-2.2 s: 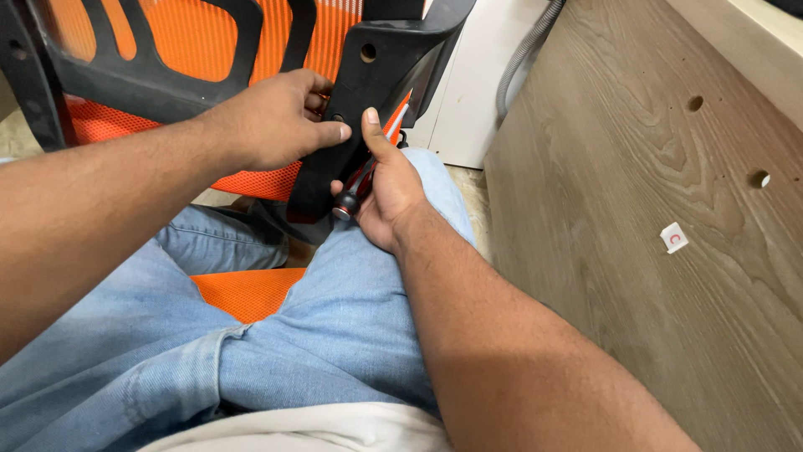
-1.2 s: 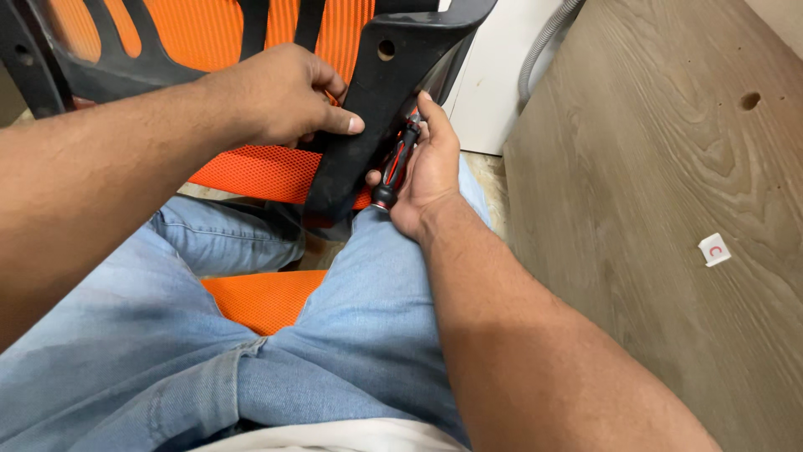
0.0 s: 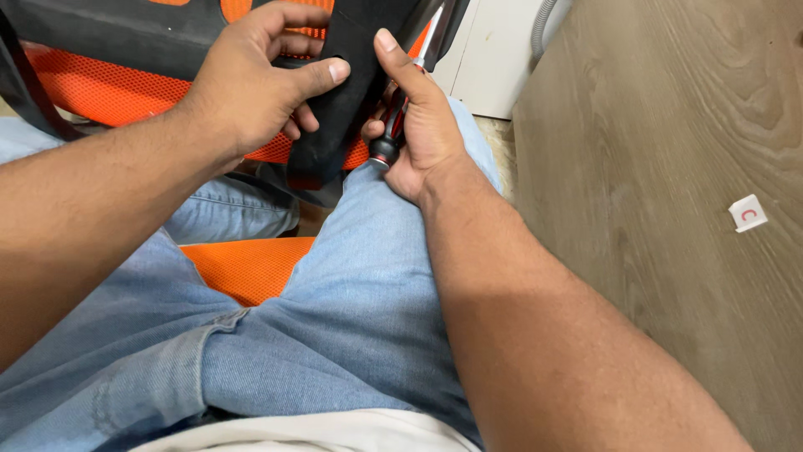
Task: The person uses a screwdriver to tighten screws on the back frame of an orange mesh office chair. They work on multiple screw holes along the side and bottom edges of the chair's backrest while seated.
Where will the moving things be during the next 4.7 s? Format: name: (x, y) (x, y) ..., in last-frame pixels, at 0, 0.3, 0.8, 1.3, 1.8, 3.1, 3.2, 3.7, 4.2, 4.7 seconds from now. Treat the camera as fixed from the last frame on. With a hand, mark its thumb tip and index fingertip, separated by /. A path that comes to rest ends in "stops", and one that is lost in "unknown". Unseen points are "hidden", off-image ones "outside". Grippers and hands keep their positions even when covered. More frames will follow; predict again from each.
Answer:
orange mesh office chair: (194, 56) (184, 58) (212, 38) (214, 38) (210, 39) (195, 45) stops
left hand: (340, 67)/(325, 22) (340, 68)/(331, 53) (338, 75)/(322, 60) (338, 101)/(309, 41) (341, 85)/(318, 38) (335, 82)/(330, 38) (337, 80)/(332, 36) (343, 66)/(334, 10) (339, 57)/(330, 8) (334, 54)/(334, 4)
right hand: (388, 34)/(364, 56) (386, 33)/(365, 56) (379, 42)/(369, 83) (389, 39)/(365, 79) (381, 51)/(371, 77) (404, 38)/(369, 86) (405, 39)/(368, 82) (409, 39)/(377, 67) (408, 31)/(370, 60) (403, 28)/(359, 53)

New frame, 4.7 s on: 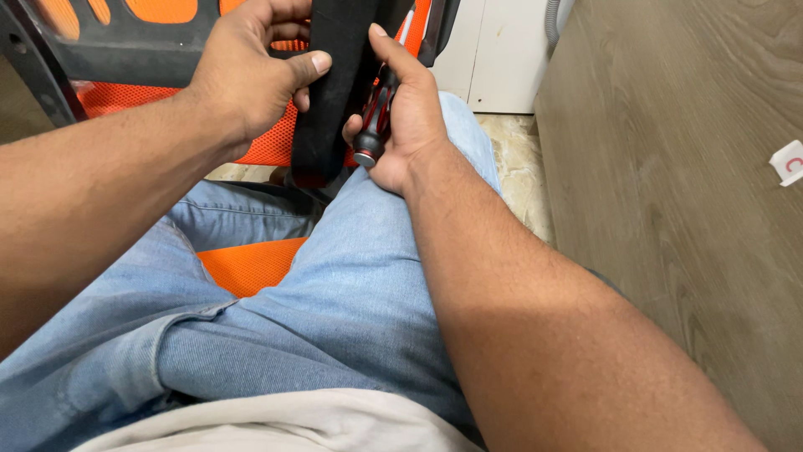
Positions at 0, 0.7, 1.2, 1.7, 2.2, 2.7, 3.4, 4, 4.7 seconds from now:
orange mesh office chair: (194, 58) (202, 57) (205, 56) (211, 52) (209, 49) (206, 50) (208, 49) (210, 48) (223, 60)
left hand: (321, 58)/(319, 13) (332, 65)/(317, 24) (332, 59)/(317, 16) (334, 59)/(316, 21) (333, 50)/(315, 24) (327, 53)/(317, 25) (333, 63)/(322, 36) (336, 57)/(323, 34) (302, 99)/(308, 123)
right hand: (376, 22)/(343, 53) (387, 24)/(354, 73) (381, 19)/(352, 72) (383, 19)/(347, 74) (382, 17)/(347, 76) (382, 17)/(346, 77) (388, 19)/(354, 73) (365, 28)/(350, 68) (360, 35)/(363, 72)

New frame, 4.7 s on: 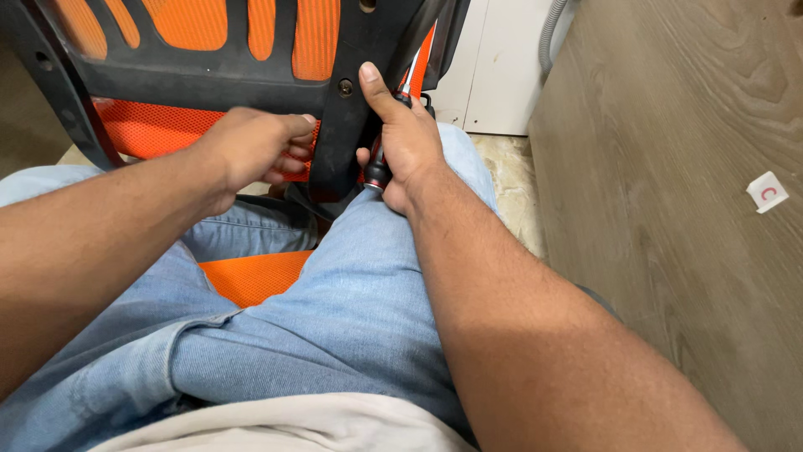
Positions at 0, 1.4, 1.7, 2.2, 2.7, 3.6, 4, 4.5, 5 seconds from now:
red and black screwdriver: (386, 132) (400, 103) (400, 105) (389, 130) (399, 118) (388, 134) stops
orange mesh office chair: (232, 85) (247, 87) (249, 85) (251, 80) (252, 86) stops
left hand: (307, 122)/(311, 144) (325, 61)/(360, 103) (337, 58)/(364, 106) (350, 80)/(367, 111) (345, 85)/(370, 119) (345, 80)/(368, 118) stops
right hand: (365, 65)/(366, 98) (345, 76)/(358, 93) (350, 80)/(357, 97) (385, 65)/(363, 91) (391, 53)/(371, 78) (375, 51)/(362, 86) (377, 54)/(369, 89) (374, 54)/(356, 88) (376, 55)/(359, 84)

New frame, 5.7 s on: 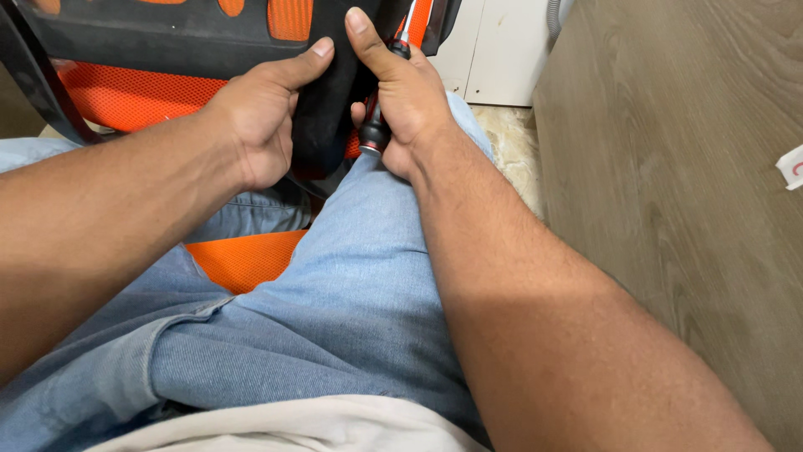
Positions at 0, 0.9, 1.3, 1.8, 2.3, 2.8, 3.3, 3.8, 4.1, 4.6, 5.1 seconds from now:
red and black screwdriver: (378, 107) (385, 91) (383, 86) (390, 81) (445, 72) (457, 59) (454, 62) (457, 63) (464, 59) (458, 69) (454, 72)
orange mesh office chair: (226, 53) (219, 53) (217, 53) (214, 34) (245, 76) (253, 89) (253, 99) (270, 119) (280, 128) (276, 134) (271, 127)
left hand: (327, 36)/(358, 82) (321, 48)/(343, 77) (320, 46)/(342, 79) (338, 39)/(356, 79) (348, 39)/(402, 75) (364, 60)/(403, 79) (346, 45)/(405, 89) (353, 67)/(406, 103) (352, 73)/(404, 104) (356, 73)/(406, 119) (354, 61)/(411, 114)
right hand: (351, 8)/(355, 50) (378, 8)/(358, 40) outside/(351, 40) outside/(359, 19) outside/(448, 18) (415, 35)/(448, 39) (412, 42)/(432, 46) (414, 48)/(433, 58) (419, 52)/(445, 56) (415, 62)/(437, 68) (410, 58)/(431, 67)

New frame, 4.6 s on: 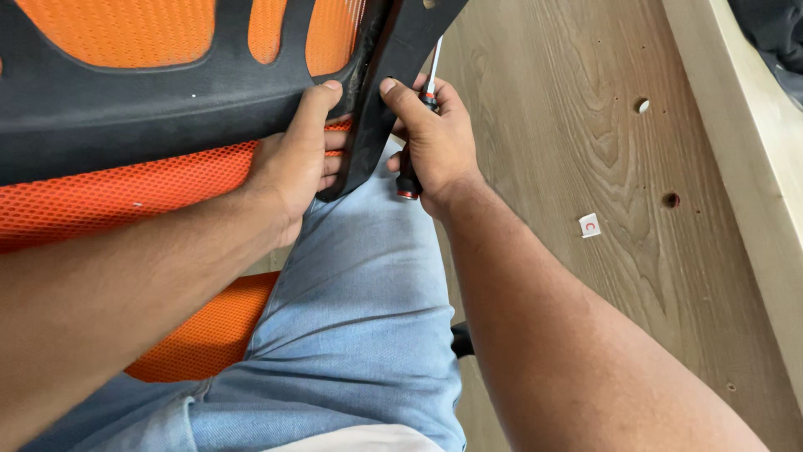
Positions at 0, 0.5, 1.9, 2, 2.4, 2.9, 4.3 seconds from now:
red and black screwdriver: (427, 103) (424, 107) (406, 116) (405, 118) (394, 110) (385, 115) (378, 117)
orange mesh office chair: (194, 116) (191, 109) (150, 36) (150, 35) (140, 12) outside (123, 7)
left hand: (329, 86)/(357, 128) (333, 76)/(365, 126) (316, 47)/(354, 112) (318, 44)/(347, 114) (360, 70)/(362, 119) (349, 74)/(323, 17) (339, 49)/(322, 5)
right hand: (389, 84)/(401, 85) (387, 82)/(397, 83) (435, 43)/(379, 72) (436, 38)/(389, 77) (429, 41)/(386, 71) (425, 28)/(367, 64) (422, 34)/(360, 66)

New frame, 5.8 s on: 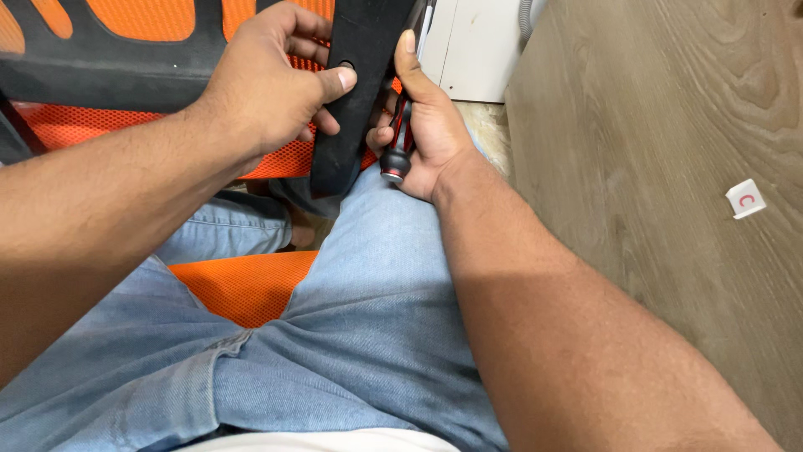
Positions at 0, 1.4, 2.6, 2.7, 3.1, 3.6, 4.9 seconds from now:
red and black screwdriver: (403, 121) (408, 105) (408, 109) (405, 108) stops
orange mesh office chair: (194, 78) (199, 71) (202, 74) (193, 68) (183, 54) (191, 61) (201, 67)
left hand: (348, 75)/(328, 34) (357, 57)/(355, 28) (364, 54)/(354, 37) (361, 49)/(351, 42) (350, 63)/(335, 26) (351, 61)/(329, 21) (355, 78)/(334, 30)
right hand: (411, 29)/(379, 80) (421, 19)/(380, 53) (419, 15)/(368, 55) (418, 14)/(370, 53) (418, 14)/(372, 54) stops

